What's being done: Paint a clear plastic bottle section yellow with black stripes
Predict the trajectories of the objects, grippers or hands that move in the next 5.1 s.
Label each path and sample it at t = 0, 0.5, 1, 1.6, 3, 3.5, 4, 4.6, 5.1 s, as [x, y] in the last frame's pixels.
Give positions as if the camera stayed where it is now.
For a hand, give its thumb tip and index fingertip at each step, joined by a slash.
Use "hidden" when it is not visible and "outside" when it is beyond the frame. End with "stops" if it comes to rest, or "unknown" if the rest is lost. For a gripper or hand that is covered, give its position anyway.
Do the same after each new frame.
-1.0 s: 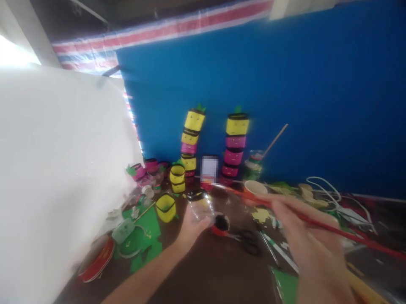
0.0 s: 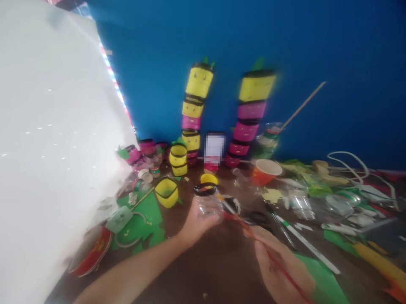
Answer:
long red paintbrush: [263, 245] [262, 246] [264, 246] [263, 246] [263, 246] [264, 247] [265, 249] [266, 253] [279, 250]
right hand: [258, 242]/[250, 236] [254, 238]/[247, 235] [261, 241]/[255, 239] [260, 241]/[254, 240] [259, 241]/[252, 238] [263, 244]/[256, 242] [264, 245]/[255, 243] [262, 245]/[253, 245] unknown

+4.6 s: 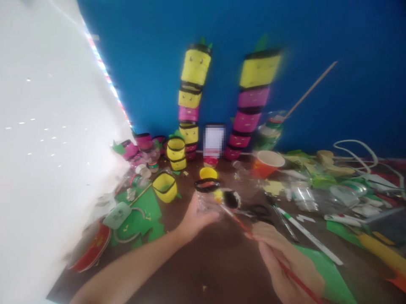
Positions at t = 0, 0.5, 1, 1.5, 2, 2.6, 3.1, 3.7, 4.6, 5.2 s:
clear plastic bottle section with black rim: [209, 195] [214, 196] [215, 197] [215, 196] [213, 196] [212, 197] [210, 197] [209, 197] [191, 189] [192, 189]
long red paintbrush: [268, 247] [281, 244] [293, 241] [293, 240] [295, 239] [299, 240] [300, 241] [296, 242] [262, 189] [246, 173]
left hand: [219, 215]/[210, 196] [218, 216]/[210, 196] [218, 216]/[211, 199] [216, 215]/[211, 196] [212, 210]/[211, 195] [208, 207]/[210, 194] [204, 206]/[209, 196] [202, 204]/[209, 196] [192, 190]/[191, 185] [192, 191]/[192, 187]

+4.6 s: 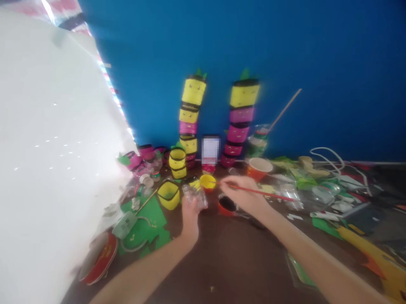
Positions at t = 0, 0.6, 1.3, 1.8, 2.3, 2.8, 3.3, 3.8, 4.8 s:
clear plastic bottle section with black rim: [194, 195] [195, 195] [206, 196] [207, 199] [206, 200] [206, 199] [206, 201] [205, 201] [197, 196]
long red paintbrush: [255, 192] [241, 179] [289, 222] [281, 221] [280, 220] [280, 222] [277, 221] [277, 221] [282, 203]
left hand: [195, 196]/[193, 192] [195, 197]/[195, 193] [201, 200]/[203, 194] [201, 202]/[205, 196] [196, 200]/[205, 198] [199, 202]/[203, 197] [197, 202]/[205, 199] [195, 199]/[205, 201] [192, 198]/[198, 195]
right hand: [224, 185]/[220, 187] [218, 180]/[215, 184] [260, 209]/[259, 207] [254, 209]/[253, 208] [252, 208]/[253, 208] [254, 209]/[253, 209] [250, 209]/[252, 208] [250, 209]/[249, 207] [247, 191]/[244, 188]

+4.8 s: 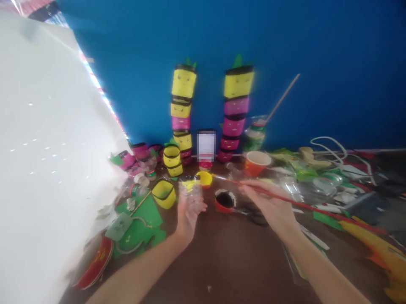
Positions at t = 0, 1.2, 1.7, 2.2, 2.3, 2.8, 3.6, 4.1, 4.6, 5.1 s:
clear plastic bottle section with black rim: [192, 194] [192, 195] [201, 196] stops
long red paintbrush: [279, 198] [278, 192] [279, 219] [278, 219] [278, 219] [278, 220] [278, 221] [277, 221] [279, 220] [280, 219]
left hand: [186, 196]/[193, 193] [196, 198]/[195, 192] [203, 203]/[202, 196] [204, 205]/[202, 197] [204, 205]/[203, 197] [205, 205]/[203, 197] [206, 207]/[203, 197] [206, 206]/[203, 197] [201, 205]/[203, 198] [199, 203]/[202, 197]
right hand: [242, 187]/[240, 184] [241, 183]/[240, 185] [250, 210]/[249, 210] [248, 210]/[247, 209] [248, 209]/[246, 208] [251, 210]/[249, 209] [248, 211]/[246, 209] [248, 211]/[245, 210] [253, 207]/[250, 208] [253, 207]/[250, 206]

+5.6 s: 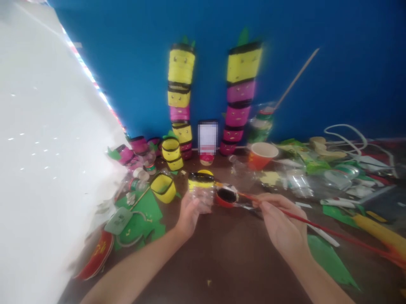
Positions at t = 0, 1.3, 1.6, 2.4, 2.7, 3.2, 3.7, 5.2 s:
clear plastic bottle section with black rim: [201, 192] [202, 192] [201, 192] [200, 193] [197, 193] [192, 188] [188, 188] [197, 188]
long red paintbrush: hidden [289, 218] [289, 215] [288, 217] [291, 215] [257, 181] [251, 171] hidden
left hand: [199, 198]/[202, 191] [198, 198]/[203, 192] [195, 197]/[202, 192] [192, 197]/[205, 193] [187, 193]/[204, 192] [185, 189]/[193, 185] [190, 189]/[191, 183] [193, 191]/[198, 185]

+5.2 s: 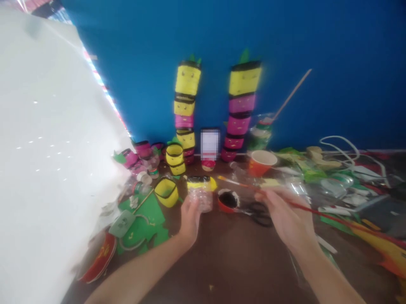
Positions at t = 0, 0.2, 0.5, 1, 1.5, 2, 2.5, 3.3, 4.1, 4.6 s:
long red paintbrush: hidden [286, 216] [285, 217] [285, 217] [293, 215] [239, 171] [253, 161] [293, 207] [282, 218] [285, 220]
left hand: [197, 195]/[201, 190] [201, 198]/[205, 192] [201, 199]/[207, 194] [198, 200]/[207, 195] [190, 196]/[197, 190] [187, 193]/[195, 188] [188, 194]/[195, 189] [198, 196]/[199, 190] [194, 198]/[205, 197] [195, 198]/[204, 197]

